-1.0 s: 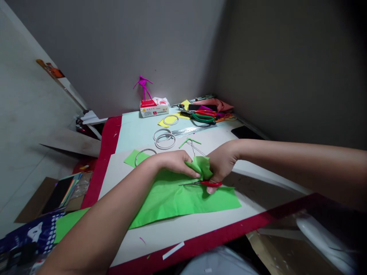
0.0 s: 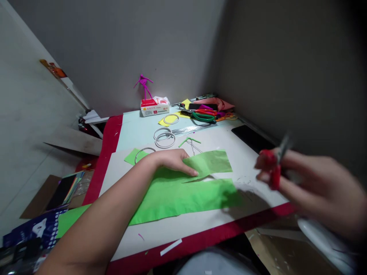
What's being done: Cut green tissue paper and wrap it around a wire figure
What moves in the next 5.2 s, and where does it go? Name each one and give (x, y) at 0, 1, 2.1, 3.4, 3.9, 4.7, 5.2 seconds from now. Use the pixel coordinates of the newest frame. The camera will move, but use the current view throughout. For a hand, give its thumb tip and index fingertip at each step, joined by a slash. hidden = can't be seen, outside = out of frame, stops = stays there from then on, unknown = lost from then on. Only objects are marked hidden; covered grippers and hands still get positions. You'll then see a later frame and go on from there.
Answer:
red-handled scissors: (219, 187) (234, 202) (226, 185) (214, 180) (214, 181) (211, 182) (210, 181)
short green tissue strip: (204, 164) (200, 179) (204, 167) (200, 167) (199, 168) stops
left hand: (198, 177)/(193, 175) (190, 179)/(192, 177) (196, 178)/(189, 177) stops

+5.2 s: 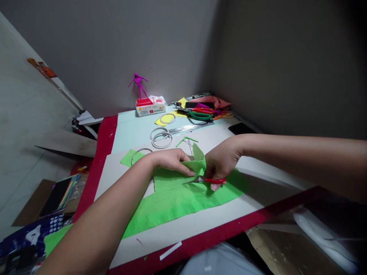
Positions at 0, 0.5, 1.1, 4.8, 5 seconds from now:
red-handled scissors: (209, 180) (201, 182) (204, 182) (190, 182) (190, 184)
short green tissue strip: (195, 165) (195, 166) (192, 168) (182, 164) (180, 165)
left hand: (194, 177)/(193, 177) (192, 177)/(195, 175) (182, 182)/(184, 179) (174, 181)/(182, 175) (171, 180)/(178, 175)
right hand: (216, 196)/(223, 185) (214, 200)/(216, 184) (212, 200)/(214, 187) (194, 200)/(203, 185) unknown

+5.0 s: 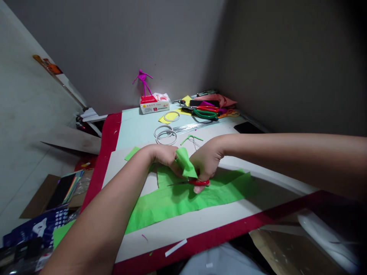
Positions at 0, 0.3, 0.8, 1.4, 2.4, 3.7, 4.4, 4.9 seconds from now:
red-handled scissors: (196, 182) (196, 184) (190, 184) (194, 183) (187, 185) (187, 183) (178, 223) (201, 130)
large green tissue sheet: (175, 201) (177, 204) (175, 201) (175, 205) (172, 206) (173, 207) (196, 212) (197, 113)
short green tissue strip: (185, 163) (174, 175) (156, 185) (156, 184) (151, 184) (147, 186) (154, 187) (145, 197)
left hand: (176, 178)/(183, 174) (177, 178)/(180, 174) (177, 180)/(183, 176) (173, 184)/(181, 178) (166, 180)/(172, 178) (163, 175)/(171, 175) (154, 162)/(160, 163) (162, 190)/(158, 187)

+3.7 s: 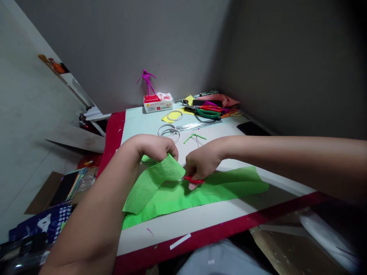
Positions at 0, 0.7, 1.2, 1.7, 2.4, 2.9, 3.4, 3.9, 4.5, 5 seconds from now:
red-handled scissors: (191, 180) (181, 217) (203, 130) (213, 92) (192, 155) (219, 129) (223, 134) stops
large green tissue sheet: (181, 199) (194, 200) (199, 121) (200, 86) (215, 85) stops
short green tissue strip: (153, 182) (160, 182) (153, 190) (165, 182) (165, 174) (161, 170) (159, 163) (169, 155) (197, 184) (197, 182)
left hand: (169, 172)/(175, 172) (161, 158)/(166, 159) (170, 184)/(165, 181) (179, 170)/(182, 169) (181, 157)/(182, 152) (175, 146)/(169, 139) (169, 139)/(161, 132) (171, 144)/(171, 135) (156, 144)/(159, 147) (189, 169)/(192, 161)
right hand: (192, 196)/(202, 185) (192, 217)/(184, 209) unknown

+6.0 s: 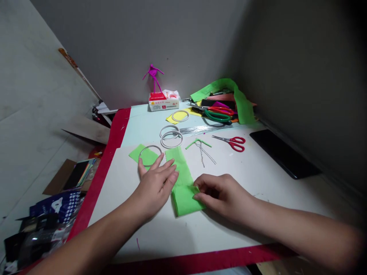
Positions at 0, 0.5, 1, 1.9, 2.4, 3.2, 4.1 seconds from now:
short green tissue strip: (183, 186) (189, 192) (189, 192) (183, 181) (185, 191) stops
left hand: (177, 173)/(181, 171) (178, 180)/(183, 191) (181, 188)/(186, 181) (173, 185)/(178, 178) (177, 182)/(181, 176) (175, 185)/(183, 176) (176, 185)/(183, 173)
right hand: (197, 195)/(197, 196) (196, 191)/(201, 192) (197, 194)/(196, 184) (205, 269)/(176, 214) (196, 210)/(184, 187) (193, 189)/(190, 187) (187, 184)/(185, 178)

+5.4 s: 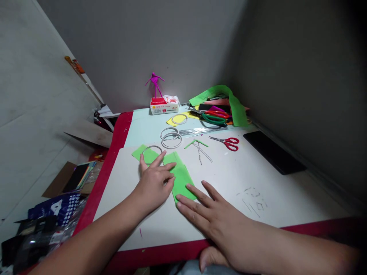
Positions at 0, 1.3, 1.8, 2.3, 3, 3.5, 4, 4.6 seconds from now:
wire figure with green arms: (198, 148) (179, 174) (178, 175) (179, 174) (195, 154) stops
left hand: (171, 178)/(175, 185) (170, 176)/(177, 176) (159, 168)/(171, 160) (165, 171)/(175, 163) (165, 171)/(175, 164) (170, 170)/(177, 165) (174, 172)/(176, 166) (176, 174)/(175, 166)
right hand: outside/(177, 211) (188, 184)/(191, 188) (189, 186)/(193, 189) (191, 185)/(196, 189) (183, 218)/(178, 177) (187, 246)/(180, 186) (185, 239)/(180, 188) (197, 258)/(184, 198)

